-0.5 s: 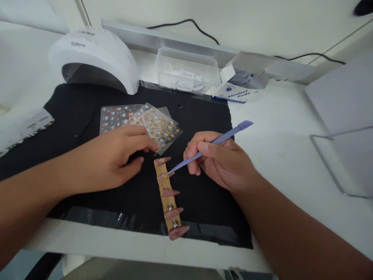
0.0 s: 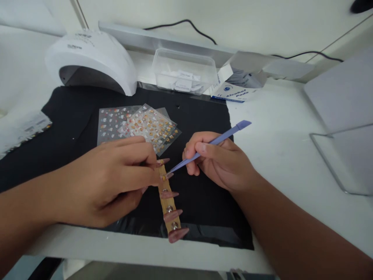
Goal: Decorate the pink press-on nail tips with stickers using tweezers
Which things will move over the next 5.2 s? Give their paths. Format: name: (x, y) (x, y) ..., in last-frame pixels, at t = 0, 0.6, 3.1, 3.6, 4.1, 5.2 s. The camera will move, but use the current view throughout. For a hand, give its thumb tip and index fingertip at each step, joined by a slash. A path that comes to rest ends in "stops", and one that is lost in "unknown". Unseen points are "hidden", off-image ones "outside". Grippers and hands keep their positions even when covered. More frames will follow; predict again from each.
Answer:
purple tweezers: (210, 145) (210, 145) hidden hidden hidden (227, 131)
left hand: (143, 176)/(164, 191) (144, 180)/(170, 192) (165, 176)/(164, 185) (139, 145)/(141, 148) (148, 134)/(150, 115) (152, 142)/(157, 122)

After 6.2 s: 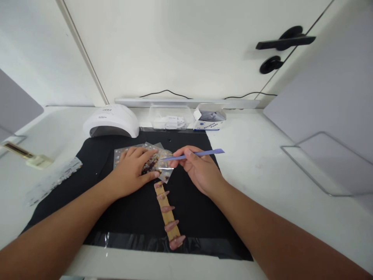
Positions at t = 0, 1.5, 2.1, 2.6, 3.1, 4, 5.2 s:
purple tweezers: (193, 155) (241, 164) (240, 167) (239, 164) (243, 170) (212, 176) (213, 176)
wooden stand with pink nail tips: (167, 213) (167, 216) (167, 215) (166, 201) (169, 197) stops
clear sheet of yellow stickers: (160, 163) (178, 176) (180, 186) (180, 186) (180, 186) (168, 193) (166, 181)
left hand: (155, 170)/(157, 151) (146, 184)/(163, 173) (156, 193)/(162, 187) (150, 186)/(154, 183) (141, 192)/(147, 185) (155, 189)/(159, 172) (154, 183)/(151, 170)
right hand: (184, 148)/(175, 156) (240, 154)/(216, 164) (241, 157)/(217, 167) (244, 153)/(219, 163) (239, 161)/(215, 169) (207, 170)/(189, 179) (207, 170)/(187, 173)

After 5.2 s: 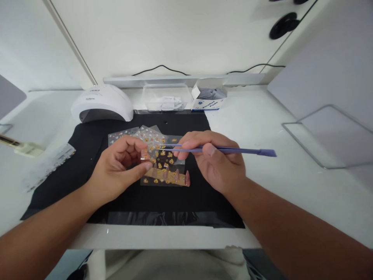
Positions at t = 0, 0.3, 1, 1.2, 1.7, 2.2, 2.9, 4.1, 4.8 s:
purple tweezers: (213, 150) (213, 148) (217, 152) (218, 155) (213, 162) (213, 163) (212, 168) (212, 168) (216, 162)
clear sheet of yellow stickers: (164, 161) (163, 160) (166, 165) (167, 168) (166, 169) (163, 170) (165, 172) (164, 169) (164, 168)
left hand: (151, 163)/(147, 150) (149, 166)/(147, 147) (148, 162)/(149, 144) (148, 161)/(148, 144) (148, 160)/(148, 144) (148, 165)/(151, 151) (149, 167)/(157, 155) (147, 164)/(154, 157) (146, 162)/(152, 155)
right hand: (206, 143)/(184, 149) (205, 142)/(184, 146) (208, 152)/(185, 156) (209, 158)/(185, 160) (208, 166)/(183, 167) (208, 169)/(181, 166) (205, 175)/(177, 170) (204, 171)/(177, 164) (213, 164)/(184, 154)

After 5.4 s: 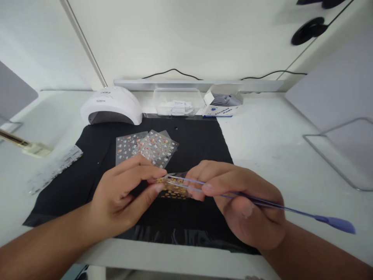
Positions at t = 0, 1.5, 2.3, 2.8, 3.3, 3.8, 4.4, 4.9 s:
purple tweezers: (248, 198) (249, 196) (262, 190) (269, 207) (259, 212) (254, 207) (246, 204) (243, 200)
clear sheet of yellow stickers: (176, 187) (181, 195) (146, 157) (157, 174) (176, 207) (179, 207) stops
left hand: (158, 183)/(168, 174) (159, 192)/(180, 187) (130, 146)/(126, 131) (140, 157)/(143, 147) (161, 190)/(172, 182) (161, 198)/(172, 192) (164, 205)/(174, 201) (166, 207)/(175, 206)
right hand: (240, 204)/(202, 194) (253, 200)/(210, 202) (277, 188)/(223, 186) (280, 214)/(218, 206) (264, 224)/(209, 209) (254, 217)/(208, 212) (244, 208)/(207, 215) (243, 205)/(208, 213)

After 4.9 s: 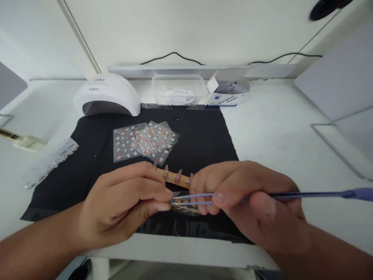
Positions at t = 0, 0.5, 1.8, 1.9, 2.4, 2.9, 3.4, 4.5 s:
purple tweezers: (262, 198) (262, 197) (264, 192) (264, 191) (261, 189) (257, 187) stops
clear sheet of yellow stickers: (185, 205) (184, 203) (169, 219) (170, 218) (170, 220) stops
left hand: (168, 202)/(178, 201) (169, 200)/(177, 198) (165, 195)/(179, 183) (165, 197)/(180, 183) (165, 196)/(177, 186) (165, 196)/(175, 188) (165, 194)/(176, 186) (165, 198)/(177, 190)
right hand: (262, 203)/(217, 212) (261, 203)/(213, 208) (253, 194)/(214, 193) (252, 192)/(214, 191) (245, 186)/(213, 188) (244, 182)/(212, 187) (249, 187)/(213, 190) (243, 188)/(211, 193)

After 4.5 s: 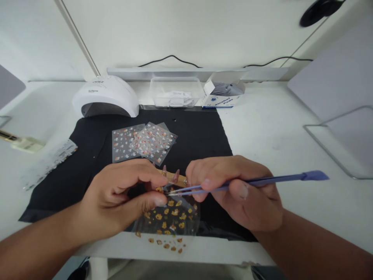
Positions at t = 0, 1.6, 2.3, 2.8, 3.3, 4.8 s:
purple tweezers: (245, 184) (237, 158) (212, 149) (204, 149) stops
clear sheet of yellow stickers: (167, 218) (133, 151) (153, 142) stops
left hand: (163, 196)/(174, 188) (129, 132)/(127, 126) (167, 186)/(176, 169) (172, 181)/(181, 175) (173, 184)/(180, 171) (168, 187)/(177, 181)
right hand: (234, 184)/(205, 189) (215, 155)/(210, 164) (196, 149)/(197, 157) (191, 148)/(193, 157) stops

